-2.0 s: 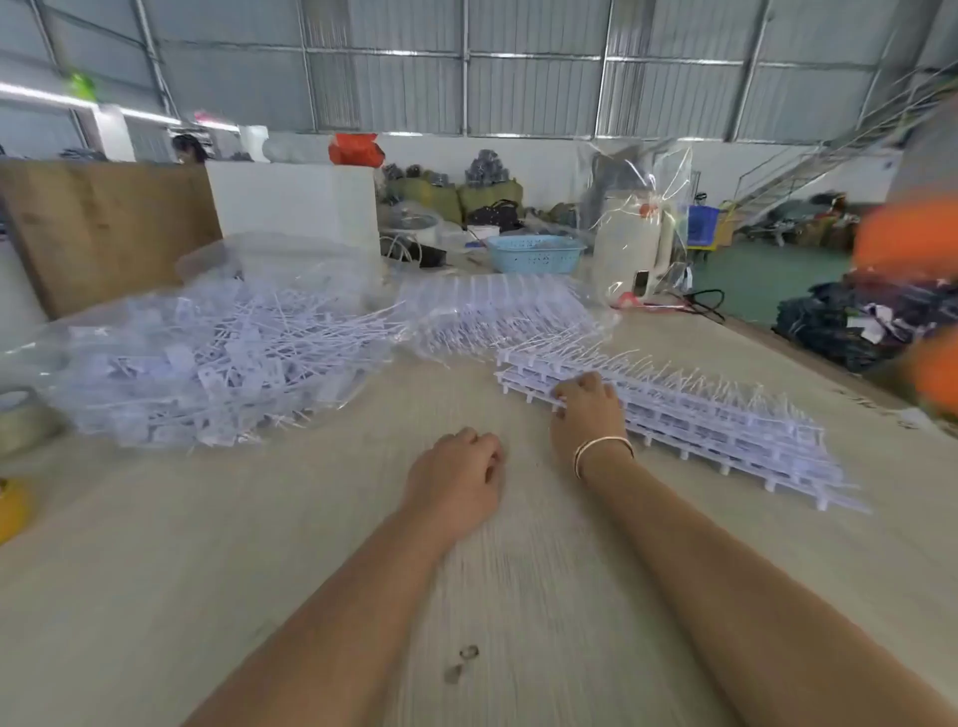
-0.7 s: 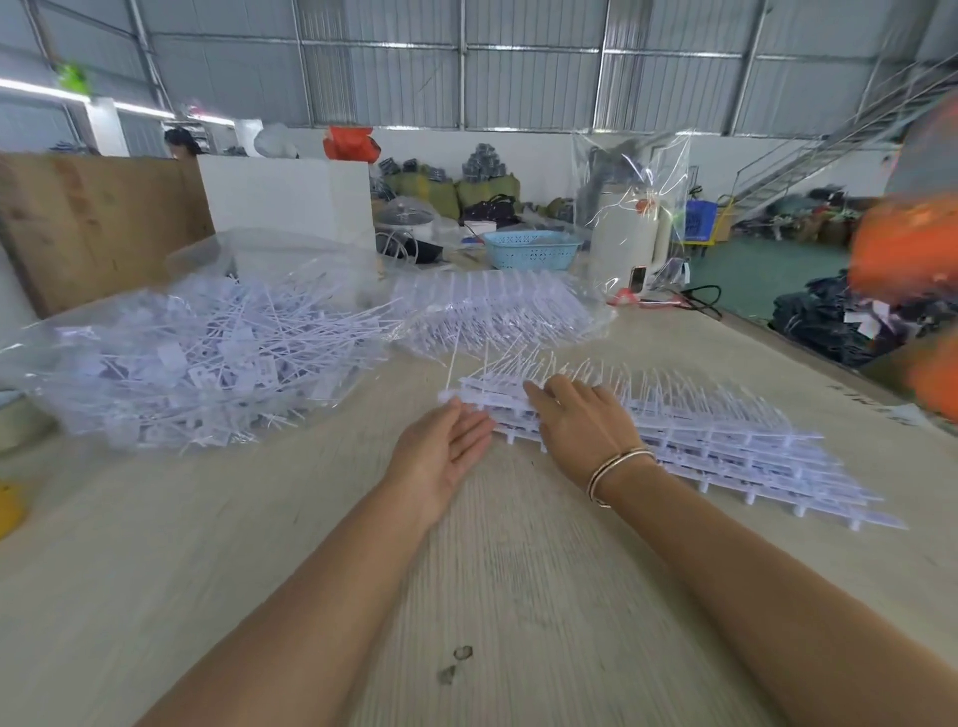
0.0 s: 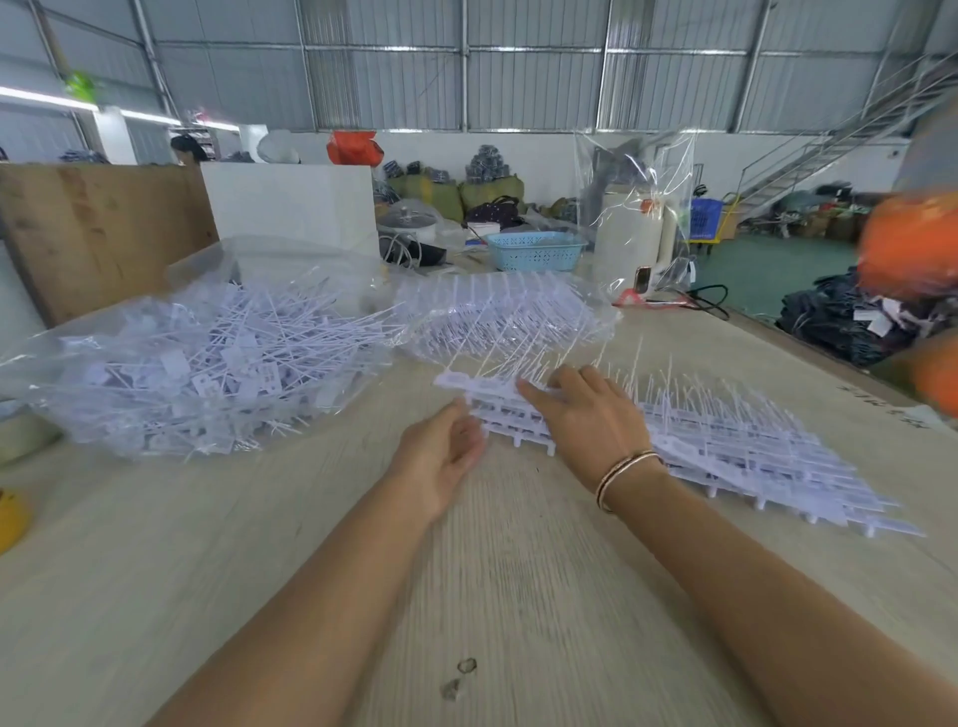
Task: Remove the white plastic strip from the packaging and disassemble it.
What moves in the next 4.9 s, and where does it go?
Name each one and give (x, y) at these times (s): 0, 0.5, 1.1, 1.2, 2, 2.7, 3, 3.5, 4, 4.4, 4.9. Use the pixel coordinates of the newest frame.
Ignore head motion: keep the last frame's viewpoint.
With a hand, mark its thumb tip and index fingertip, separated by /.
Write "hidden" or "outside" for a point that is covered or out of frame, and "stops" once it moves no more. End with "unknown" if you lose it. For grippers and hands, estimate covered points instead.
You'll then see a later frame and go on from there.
white plastic tie strip: (636, 424) (518, 539) (364, 476) (362, 476) (349, 485) (311, 494) (311, 489) (337, 484) (344, 480) (324, 480) (347, 471)
left hand: (466, 403)/(476, 412) (430, 412)/(441, 414) (493, 422)/(495, 432) (493, 420)/(490, 438) (491, 430)/(476, 467) (441, 424)/(459, 438) (439, 436)/(462, 450) (475, 426)/(475, 438) (470, 416)/(466, 458) (458, 421)/(470, 440) (477, 414)/(478, 415)
right hand: (573, 421)/(535, 384) (483, 450)/(460, 435) (502, 429)/(499, 427) (508, 432)/(505, 446) (492, 453)/(489, 464) (514, 402)/(530, 429) (486, 428)/(498, 449) (479, 433)/(479, 452) (469, 436)/(472, 448) (482, 415)/(496, 430) (483, 424)/(478, 444)

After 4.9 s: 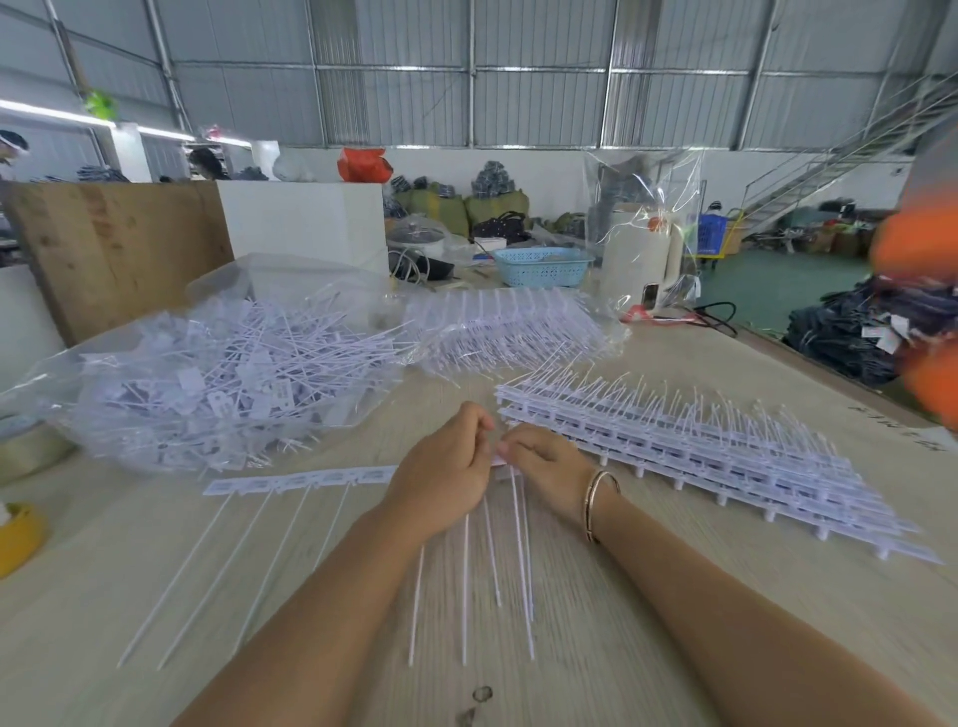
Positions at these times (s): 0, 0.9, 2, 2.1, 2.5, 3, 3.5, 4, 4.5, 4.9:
white plastic tie strip: (359, 489) (378, 480) (375, 471) (371, 472) (387, 478) (372, 478) (376, 479) (382, 473) (390, 474) (402, 475)
left hand: (489, 433)/(491, 434) (478, 429)/(478, 463) (465, 424)/(474, 432) (462, 425)/(461, 452) (481, 435)/(470, 471) (452, 420)/(462, 449) (456, 439)/(466, 438) (473, 431)/(482, 428) (479, 435)/(466, 467) (478, 425)/(472, 456)
right hand: (495, 443)/(491, 463) (493, 442)/(488, 453) (504, 430)/(504, 451) (505, 431)/(505, 452) (486, 450)/(490, 469) (508, 426)/(502, 444) (500, 417)/(501, 419) (503, 439)/(504, 455) (484, 449)/(491, 467) (489, 441)/(485, 446)

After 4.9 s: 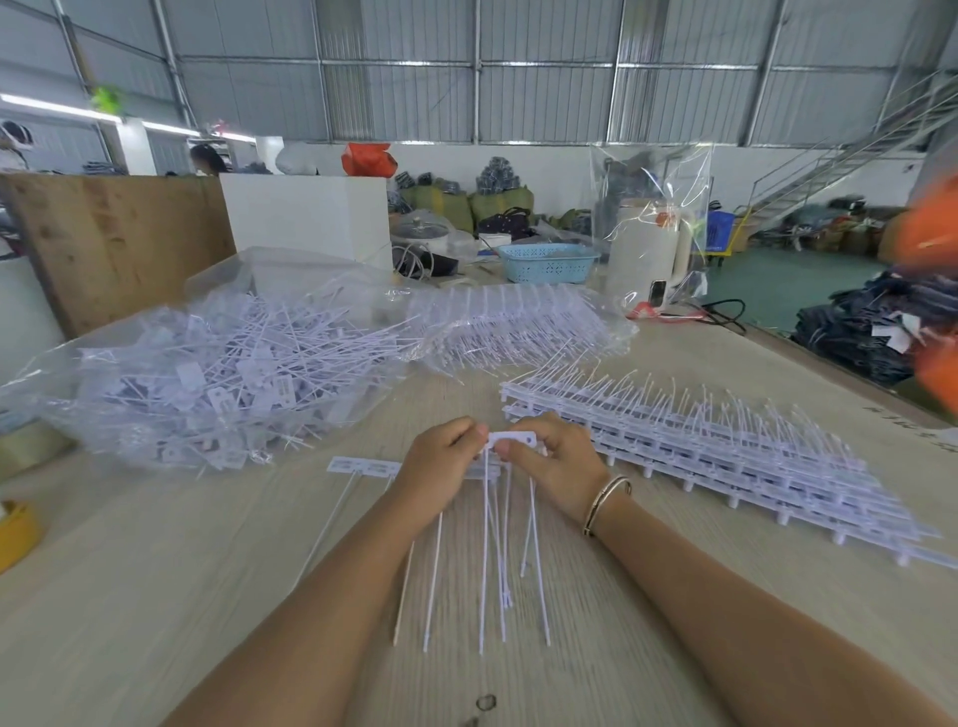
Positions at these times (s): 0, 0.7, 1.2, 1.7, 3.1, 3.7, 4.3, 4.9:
white plastic tie strip: (404, 474) (403, 465) (404, 475) (383, 475) (445, 470) (448, 473) (425, 474) (432, 478)
left hand: (482, 423)/(476, 454) (484, 430)/(461, 464) (482, 420)/(465, 454) (453, 408)/(461, 442) (484, 432)/(469, 467) (483, 430)/(471, 455) (466, 414)/(467, 441) (486, 445)/(498, 435)
right hand: (493, 439)/(489, 445) (492, 455)/(494, 470) (490, 441)/(491, 460) (513, 426)/(514, 446) (488, 451)/(499, 465) (487, 443)/(503, 459) (514, 423)/(508, 437) (510, 413)/(497, 415)

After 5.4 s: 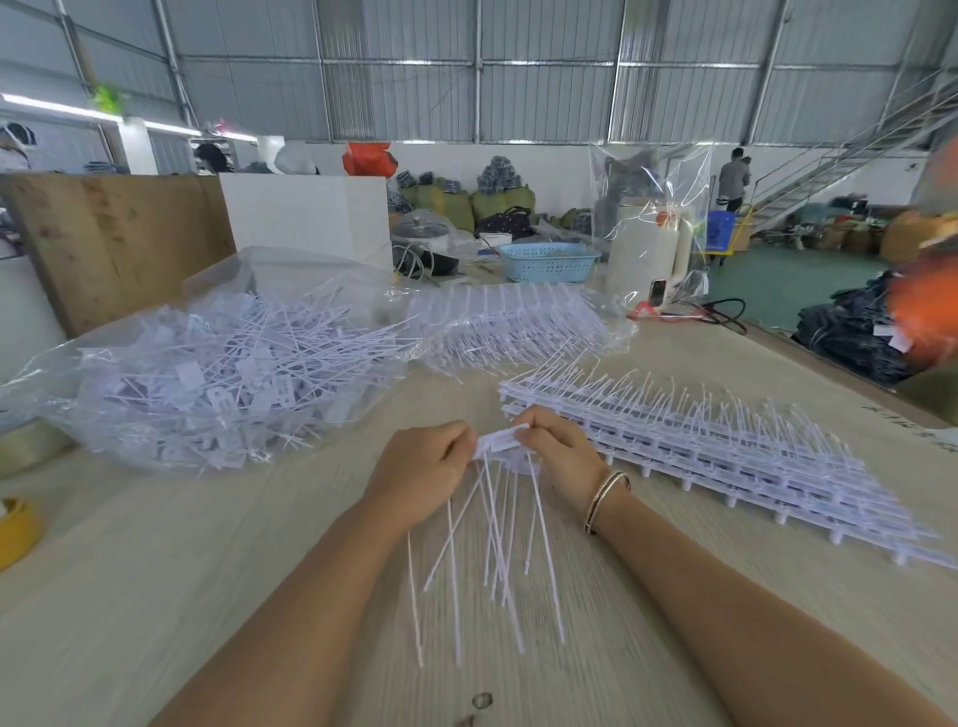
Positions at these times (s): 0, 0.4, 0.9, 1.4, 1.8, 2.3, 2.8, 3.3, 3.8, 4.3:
white plastic tie strip: (467, 465) (468, 463) (430, 474) (453, 479) (478, 469) (481, 474) (469, 470) (416, 462) (460, 484) (494, 454)
left hand: (468, 431)/(457, 465) (482, 423)/(466, 458) (441, 413)/(438, 446) (452, 449)/(469, 445) (464, 429)/(468, 444) (484, 438)/(483, 478) (466, 425)/(482, 453) (428, 409)/(440, 436) (479, 437)/(466, 449) (474, 422)/(466, 462)
right hand: (509, 428)/(515, 445) (492, 442)/(490, 450) (518, 413)/(526, 437) (525, 410)/(506, 405) (502, 436)/(510, 451) (484, 460)/(482, 468) (481, 442)/(473, 452) (510, 412)/(518, 438) (498, 417)/(488, 431) (497, 433)/(494, 456)

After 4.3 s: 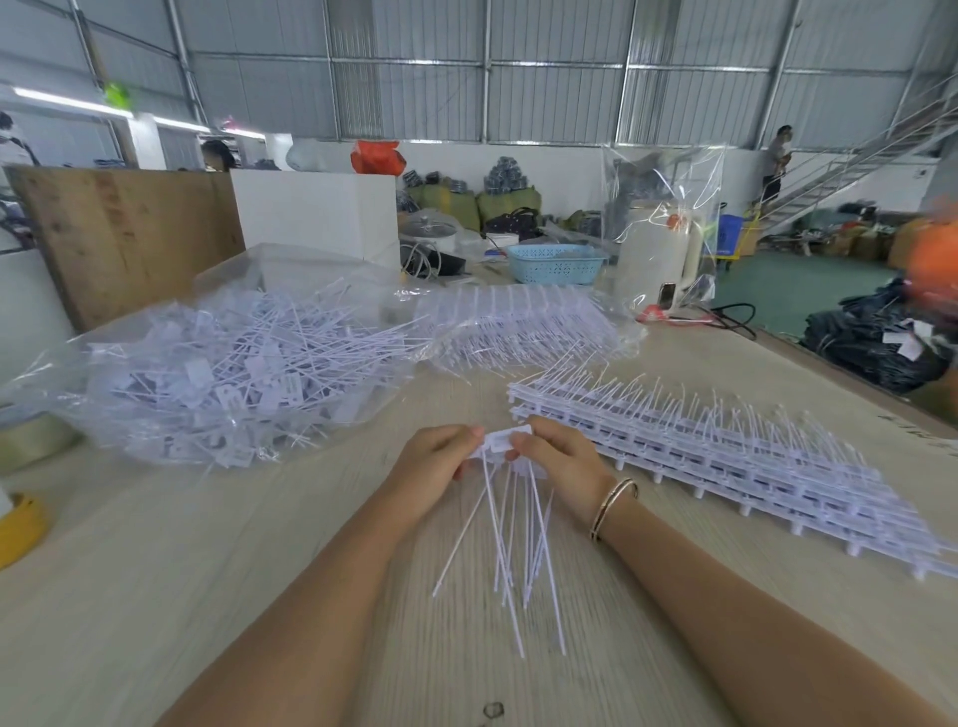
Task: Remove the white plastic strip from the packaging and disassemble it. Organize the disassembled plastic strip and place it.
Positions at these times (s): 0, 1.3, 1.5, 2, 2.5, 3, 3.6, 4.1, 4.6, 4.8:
white plastic tie strip: (504, 457) (436, 459) (448, 472) hidden hidden hidden hidden hidden hidden hidden
bunch of white plastic ties: (510, 510) (510, 510) (510, 510) (510, 510) (500, 503) (477, 491) (348, 510) (335, 502) stops
white plastic tie strip: hidden hidden hidden hidden hidden hidden (719, 496) (719, 496) (715, 511) (712, 516)
left hand: (485, 424)/(476, 464) (431, 402)/(432, 430) (457, 412)/(434, 451) (493, 402)/(456, 403) (490, 453)/(470, 481) (480, 473)/(462, 463) (378, 499)/(340, 487) (538, 474)/(519, 505) (582, 439)/(599, 452) (579, 441)/(596, 455)
right hand: (508, 436)/(504, 460) (545, 406)/(544, 426) (521, 418)/(528, 431) (554, 410)/(549, 409) (509, 474)/(519, 490) (543, 465)/(518, 482) (610, 447)/(594, 442) (622, 445)/(610, 447) (592, 459)/(576, 443) (601, 423)/(589, 438)

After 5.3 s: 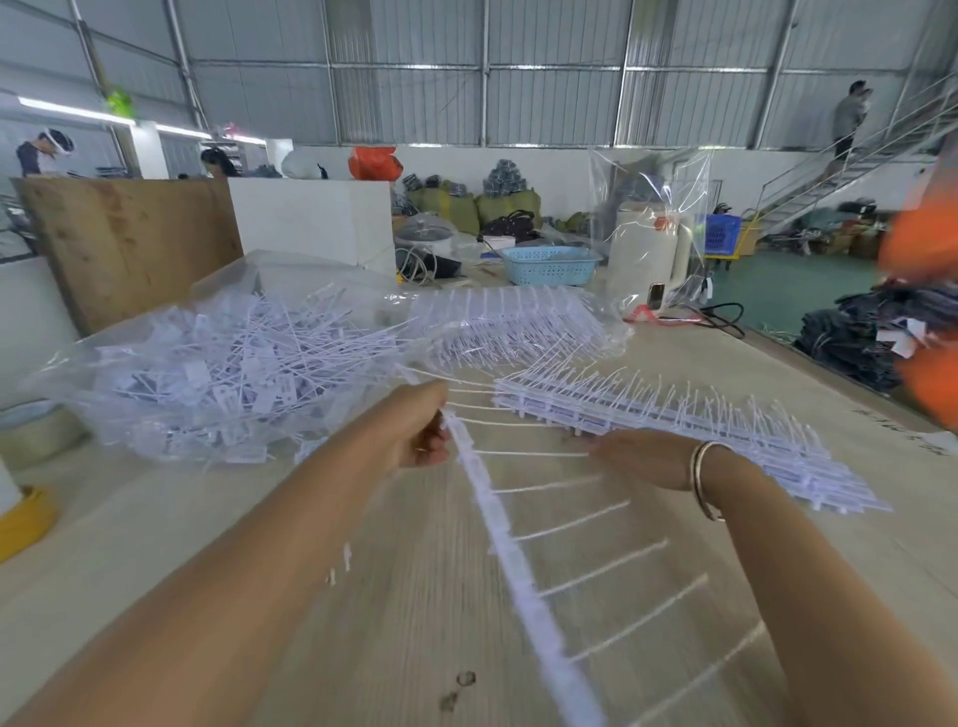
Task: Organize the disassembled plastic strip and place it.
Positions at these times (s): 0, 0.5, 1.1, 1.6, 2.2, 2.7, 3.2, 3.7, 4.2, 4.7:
white plastic tie strip: (531, 562) (393, 483) (362, 481) (312, 514) (337, 514) (336, 513) (313, 519) (287, 522) (309, 514) (331, 507)
single white plastic tie: hidden hidden hidden hidden hidden hidden (559, 472) (513, 497) hidden hidden
left hand: (443, 405)/(447, 414) (470, 422)/(471, 431) (499, 404)/(482, 443) (461, 417)/(446, 456) (494, 443)/(470, 479) (485, 417)/(486, 455) (469, 416)/(475, 454) (446, 427)/(456, 447) (468, 443)/(486, 427) (468, 434)/(438, 464)
right hand: (585, 446)/(572, 453) (563, 397)/(556, 400) (546, 418)/(534, 451) (527, 461)/(513, 445) (500, 457)/(499, 472) (505, 430)/(497, 439) (550, 402)/(543, 419) (482, 438)/(481, 449) (488, 408)/(469, 449) (491, 437)/(506, 463)

